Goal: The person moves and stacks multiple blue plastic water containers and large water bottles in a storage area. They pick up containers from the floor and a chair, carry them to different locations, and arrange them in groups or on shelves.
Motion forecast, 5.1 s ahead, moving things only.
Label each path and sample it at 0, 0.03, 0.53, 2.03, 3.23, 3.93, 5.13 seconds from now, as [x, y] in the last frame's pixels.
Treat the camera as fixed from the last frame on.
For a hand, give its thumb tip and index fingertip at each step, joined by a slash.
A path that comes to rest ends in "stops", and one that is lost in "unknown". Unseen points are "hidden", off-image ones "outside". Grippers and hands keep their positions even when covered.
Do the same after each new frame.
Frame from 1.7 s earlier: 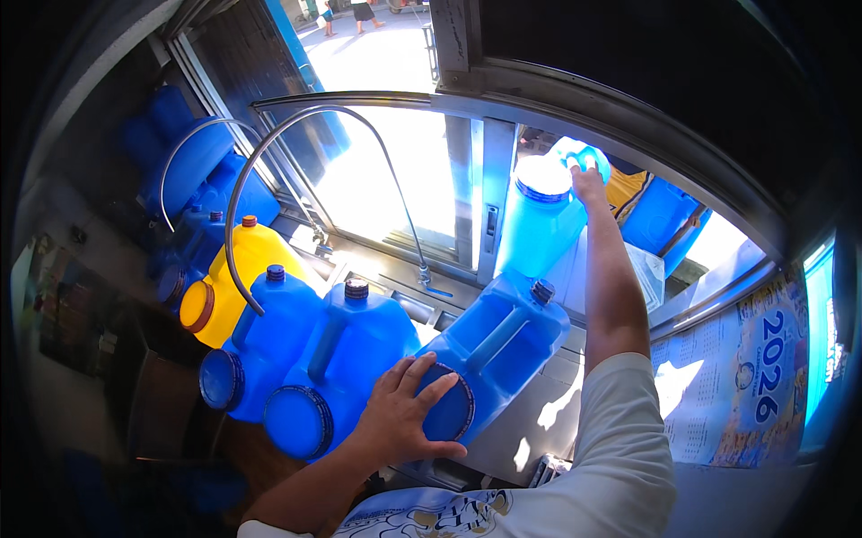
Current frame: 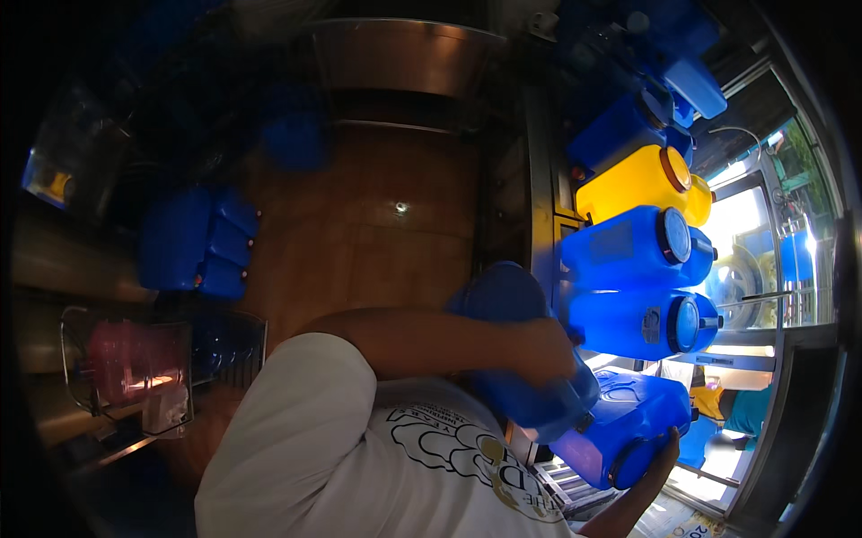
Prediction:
blue plastic water jerrycan: [523, 352] [511, 339] [303, 252] [283, 197] [286, 181] stops
blue plastic water jerrycan: [624, 425] [617, 418] [516, 379] [290, 155] [292, 143] stops
blue jerrycan with handwritten name: [636, 323] [636, 323] [636, 323] [636, 323] [636, 323] [617, 372] [297, 70]
blue plastic water jerrycan: [630, 252] [630, 252] [630, 252] [630, 252] [630, 252] [609, 266] [208, 149]
left hand: [546, 386]/[557, 378] [526, 373]/[540, 363] [305, 245]/[303, 229] [288, 189]/[291, 189] [388, 182]/[397, 173] [612, 257]/[615, 255] [193, 129]/[186, 134]
right hand: [676, 427]/[667, 430] [672, 423]/[663, 425] [575, 378]/[577, 365] [306, 169]/[304, 170] [642, 392]/[638, 404] [660, 355]/[679, 363] [276, 40]/[289, 28]

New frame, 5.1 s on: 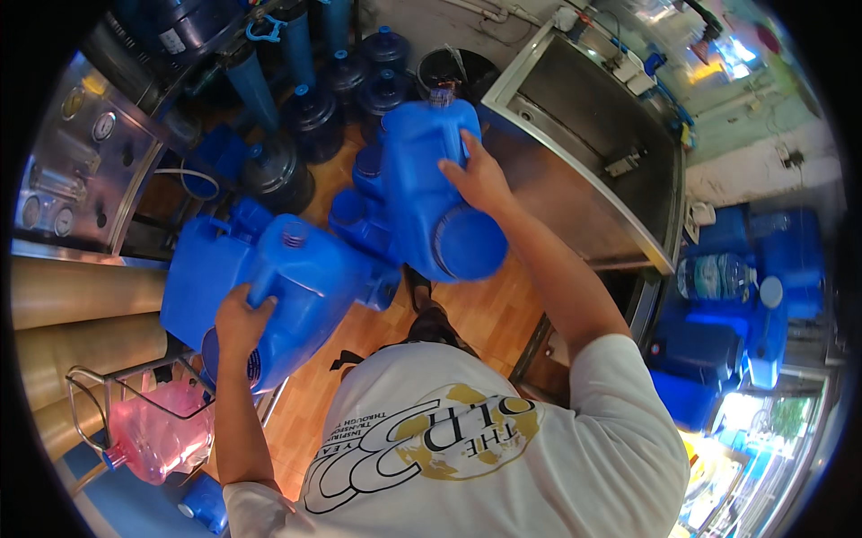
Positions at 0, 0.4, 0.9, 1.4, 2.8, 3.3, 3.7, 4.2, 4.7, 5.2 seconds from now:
blue jerrycan with handwritten name: [438, 186] [425, 116] [443, 123] [446, 115] [453, 123] [453, 126] [453, 126] [448, 117] [447, 109] [450, 101]
blue plastic water jerrycan: [290, 299] [308, 191] [379, 98] [375, 98] [329, 139] [341, 141] stops
clear round water bottle: [276, 175] [276, 175] [276, 175] [276, 175] [276, 175] [276, 175] [275, 169] [310, 32] outside [418, 11]
left hand: [273, 301]/[258, 298] [297, 157]/[283, 162] [388, 70]/[370, 72] [374, 68]/[363, 65] [335, 124]/[325, 121] [274, 146]/[255, 138] [262, 169]/[250, 160] [274, 17]/[278, 2] outside outside
right hand: [444, 167]/[466, 137] [443, 71]/[468, 70] [454, 79]/[473, 78] [472, 70]/[483, 57] [480, 78]/[484, 66] [481, 77]/[491, 70] [479, 76]/[488, 69] [476, 78]/[481, 66] [471, 76]/[478, 67] [470, 74]/[475, 68]

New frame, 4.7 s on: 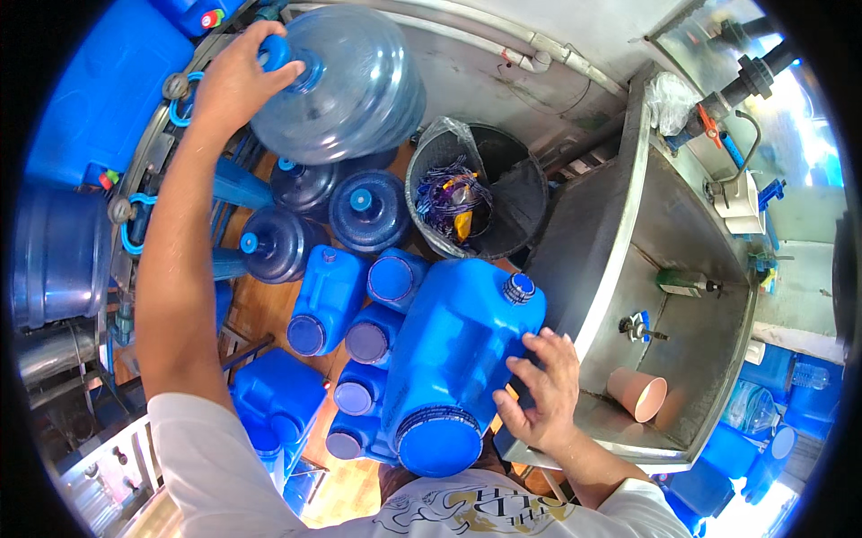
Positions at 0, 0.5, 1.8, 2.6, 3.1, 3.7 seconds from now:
blue jerrycan with handwritten name: [458, 360] [470, 337] [442, 350] [444, 361] [443, 357] [450, 359]
blue plastic water jerrycan: [325, 299] [325, 299] [325, 299] [325, 299] [314, 285] [319, 262]
clear round water bottle: [337, 83] [388, 82] [341, 155] stops
dark blue round water bottle: [276, 243] [276, 243] [278, 244] [256, 330] [247, 327] [247, 327]
left hand: [296, 66]/[280, 34] [387, 47]/[373, 20] [266, 246]/[252, 220] [258, 330]/[238, 318] [315, 285]/[319, 271] [301, 277]/[297, 260]
right hand: [497, 394]/[512, 365] [494, 405]/[507, 374] [517, 399]/[543, 359] [523, 391]/[547, 345] [522, 396]/[547, 349] [545, 378]/[536, 347]

